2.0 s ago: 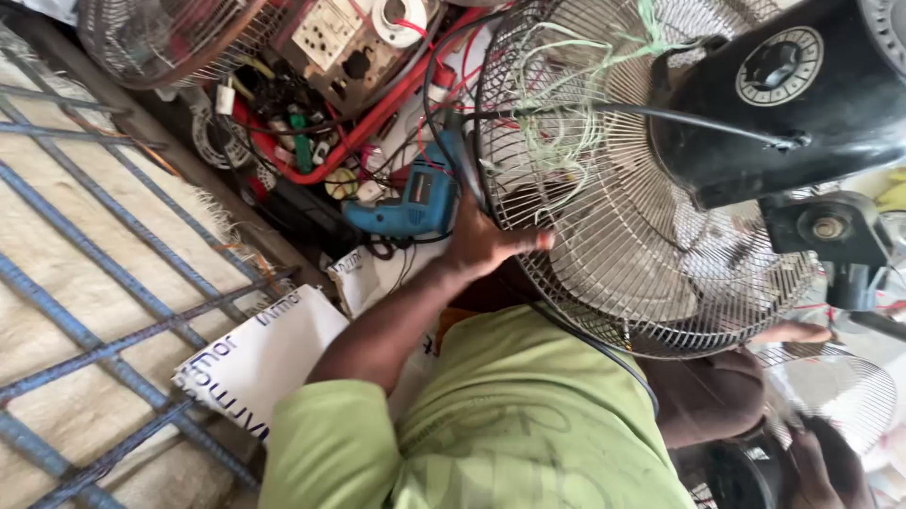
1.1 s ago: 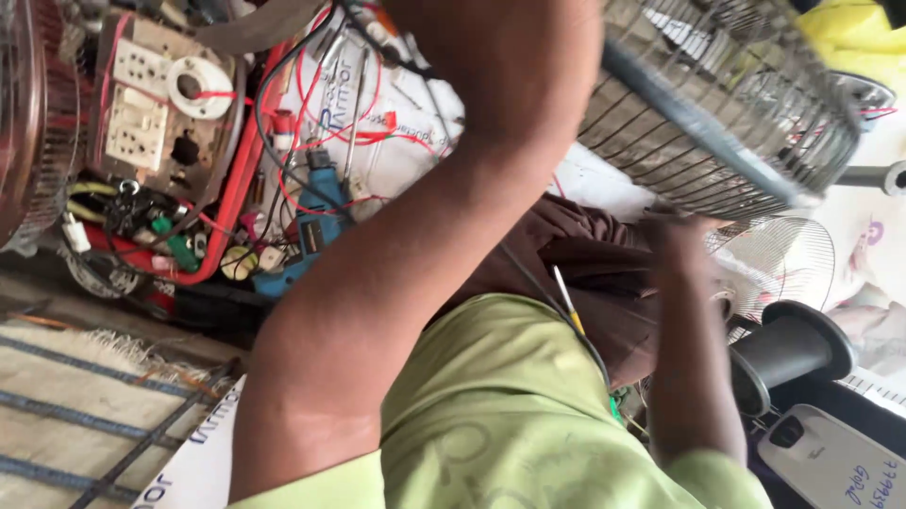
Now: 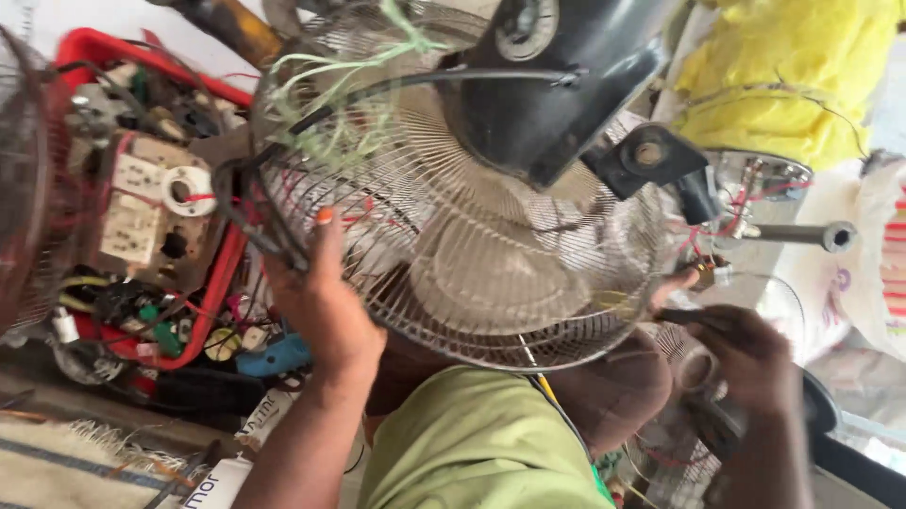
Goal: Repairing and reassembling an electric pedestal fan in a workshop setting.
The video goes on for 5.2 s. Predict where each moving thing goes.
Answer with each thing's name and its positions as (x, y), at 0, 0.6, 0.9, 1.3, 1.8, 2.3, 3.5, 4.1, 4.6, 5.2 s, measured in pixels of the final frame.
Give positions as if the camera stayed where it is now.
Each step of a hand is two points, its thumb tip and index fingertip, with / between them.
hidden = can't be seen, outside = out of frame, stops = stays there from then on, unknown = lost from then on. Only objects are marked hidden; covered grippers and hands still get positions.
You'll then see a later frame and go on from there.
black fan head with wire cage: (474, 170) (473, 219) (482, 201) stops
yellow-handled pliers: (701, 320) (725, 360) (777, 375) (688, 373) (546, 277) (540, 272) (523, 244) (533, 233) (528, 252) (535, 251)
black power cord: (262, 163) (305, 248) (330, 233) (393, 245) (379, 262) (377, 261) (378, 259) (401, 242) (388, 265) (384, 259)
left hand: (326, 219)/(299, 201) (326, 304)/(322, 287) (281, 332)/(236, 297) (489, 218)/(488, 207) (473, 217)/(477, 212) (470, 211)/(475, 207) (470, 210)/(469, 185) (488, 218)/(489, 197) (475, 232)/(480, 223) (476, 228)/(480, 218)
right hand: (705, 332)/(709, 313) (746, 351)/(733, 333) (780, 409)/(767, 377) (680, 405)/(663, 370) (569, 328)/(567, 312) (566, 325)/(552, 298) (528, 326)/(539, 290) (571, 282)/(572, 259) (563, 322)/(538, 286) (554, 322)/(544, 304)

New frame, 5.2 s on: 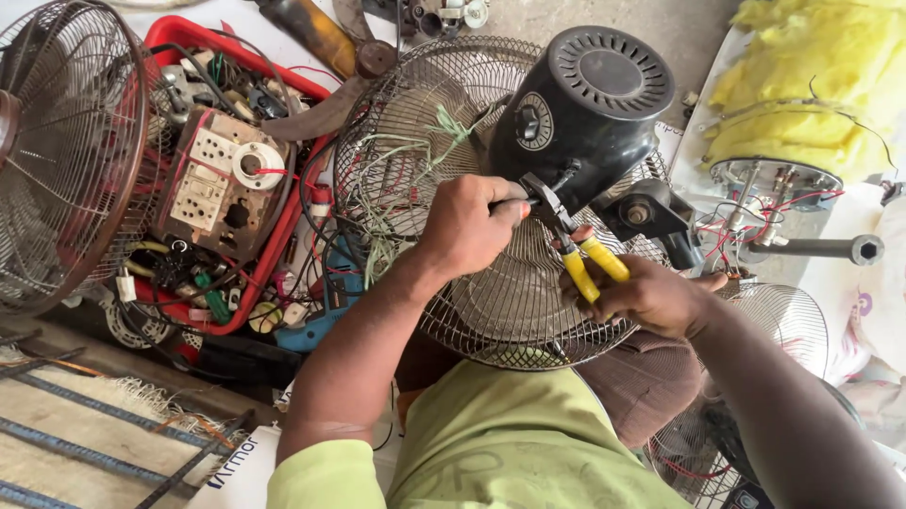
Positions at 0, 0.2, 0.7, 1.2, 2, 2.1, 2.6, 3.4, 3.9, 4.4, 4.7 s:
black fan head with wire cage: (524, 191) (524, 191) (524, 191) (524, 191) (524, 191) (524, 191) (529, 190) (517, 184) (527, 189) (602, 168) (598, 134)
yellow-handled pliers: (572, 238) (565, 236) (596, 334) (671, 420) (637, 407) stops
black power cord: (439, 230) (434, 231) (315, 260) (200, 187) (355, 148) stops
left hand: (526, 205)/(529, 198) (522, 204)/(522, 193) (328, 240)/(336, 227) (145, 182)/(143, 167) (563, 205)/(560, 189) (556, 202)/(555, 187) (473, 112)/(467, 124) (339, 194)/(329, 200) (444, 240)/(400, 193) (590, 280)/(472, 124) (585, 176)/(488, 64)
right hand: (588, 303)/(577, 289) (578, 292)/(565, 278) (646, 389)/(617, 354) (678, 470)/(664, 445) (705, 415)/(706, 404) (739, 369)/(745, 359) (642, 238)/(695, 179) (631, 231)/(639, 202) (655, 236)/(655, 218) (721, 214)/(727, 193) (721, 192)/(726, 178)

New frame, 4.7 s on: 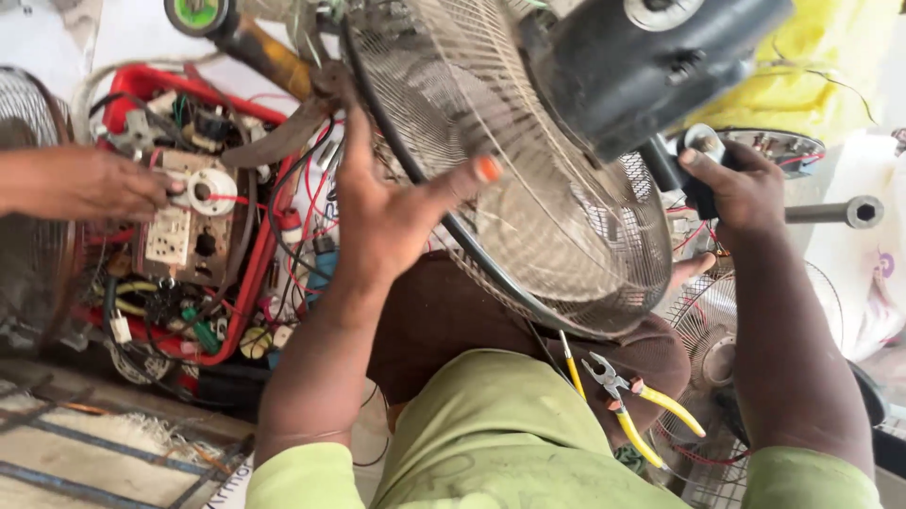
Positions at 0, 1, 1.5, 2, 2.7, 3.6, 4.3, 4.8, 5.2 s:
black fan head with wire cage: (545, 120) (626, 76) (503, 74) (502, 71) (482, 66) (450, 80) (416, 139) (370, 221) (347, 251)
left hand: (479, 183)/(376, 84) outside outside outside outside outside outside outside (98, 14)/outside
right hand: (690, 158)/(699, 141) (726, 86)/(726, 95) (616, 179)/(608, 189) (720, 171)/(667, 146) (554, 257)/(587, 206) (455, 322)/(520, 244) (438, 402)/(403, 343) (536, 394)/(522, 362) (583, 344)/(575, 305)

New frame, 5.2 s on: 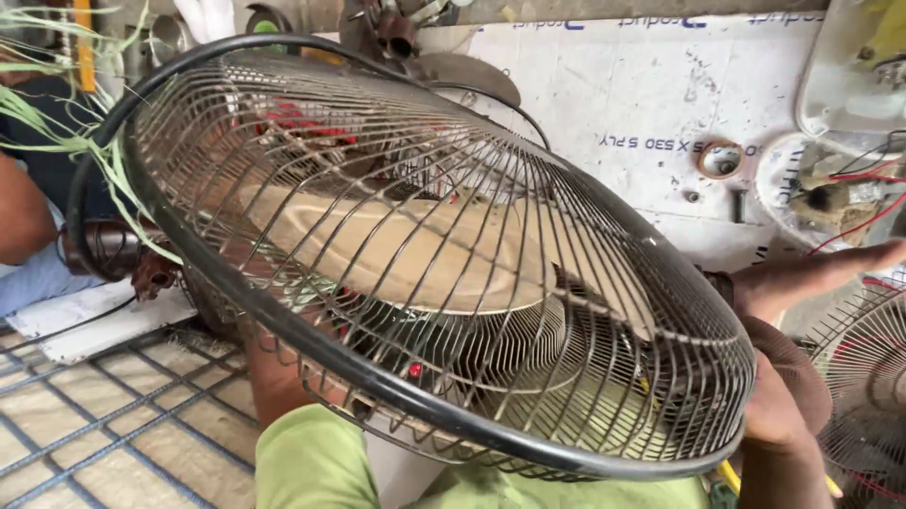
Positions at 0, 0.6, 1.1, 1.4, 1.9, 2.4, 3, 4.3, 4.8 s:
black fan head with wire cage: (439, 269) (437, 254) (424, 245) (398, 241) (423, 215) (504, 240) (496, 252) (575, 168) (575, 193)
left hand: (225, 133)/(225, 94) (252, 207)/(254, 176) (273, 212)/(279, 185) (287, 203)/(296, 180) (319, 106)/(332, 89) (379, 291)/(367, 267) (398, 284)/(404, 250) (505, 357)/(426, 285) (524, 339)/(410, 282)
right hand: (703, 378)/(702, 326) (721, 349)/(702, 292) (720, 348)/(701, 312) (714, 338)/(695, 330) (725, 328)/(709, 301) outside/(864, 357) (739, 415)/(829, 320) outside (845, 259)/outside

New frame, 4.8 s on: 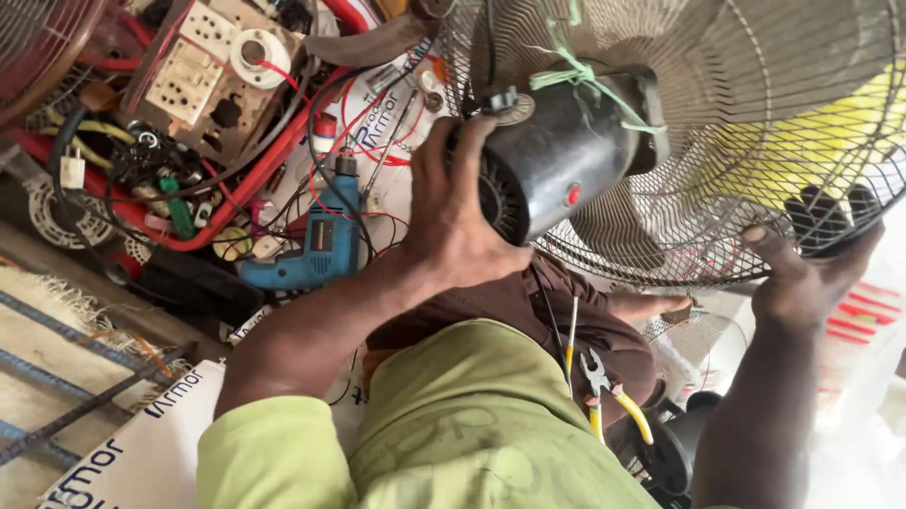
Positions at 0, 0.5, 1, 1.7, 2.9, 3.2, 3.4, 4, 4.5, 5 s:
black fan head with wire cage: (651, 120) (648, 117) (665, 102) (671, 81) (640, 54) (619, 65) (628, 61) (656, 70) (615, 63) (615, 63)
black power cord: (491, 42) (491, 42) (491, 42) (491, 42) (491, 42) (491, 42) outside (476, 95) outside (471, 9)
tangled green plastic string: (578, 73) (578, 73) (578, 73) (538, 8) (481, 42) (544, 87) (559, 71) (575, 64) (523, 130) (492, 138)
left hand: (523, 239)/(483, 118) (536, 233)/(471, 120) (547, 251)/(483, 124) (555, 244)/(489, 131) (565, 266)/(484, 148) (499, 187)/(461, 146) (488, 124)/(451, 72) (444, 59)/(462, 63) (459, 74)/(466, 54) (481, 97)/(492, 75)
right hand: (749, 236)/(839, 194) (738, 225)/(827, 190) (753, 214)/(854, 175) (568, 55)/outside (498, 85)/(529, 80) (561, 57)/(550, 65) (577, 76)/(573, 83) (554, 176)/(560, 175) (687, 110)/(794, 46) (501, 71)/(501, 70)

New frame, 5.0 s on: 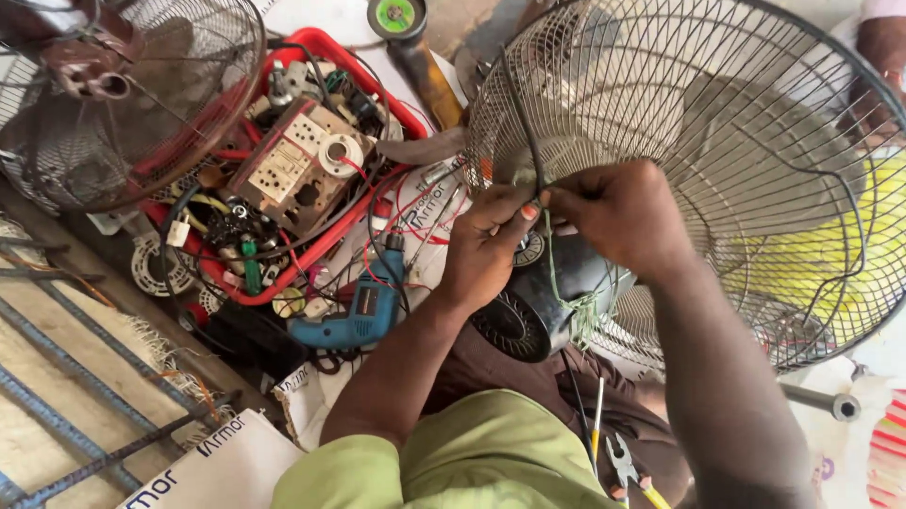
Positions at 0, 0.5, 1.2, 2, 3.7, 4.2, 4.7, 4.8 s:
black power cord: (535, 156) (544, 174) (558, 173) (548, 173) (510, 193) (474, 218) (470, 230) (460, 227)
tangled green plastic string: (555, 254) (564, 274) (575, 269) (561, 265) (559, 223) (583, 285) (608, 350) (608, 350)
left hand: (534, 214)/(544, 198) (542, 219)/(550, 203) (546, 211)/(553, 201) (548, 211)/(558, 198) (486, 199)/(501, 191) (490, 200)/(498, 195) (460, 187)/(477, 202) (450, 189)/(471, 205)
right hand: (553, 198)/(551, 196) (557, 209)/(558, 209) (586, 196)/(571, 195) (578, 198)/(573, 212) (518, 283)/(542, 265) unknown

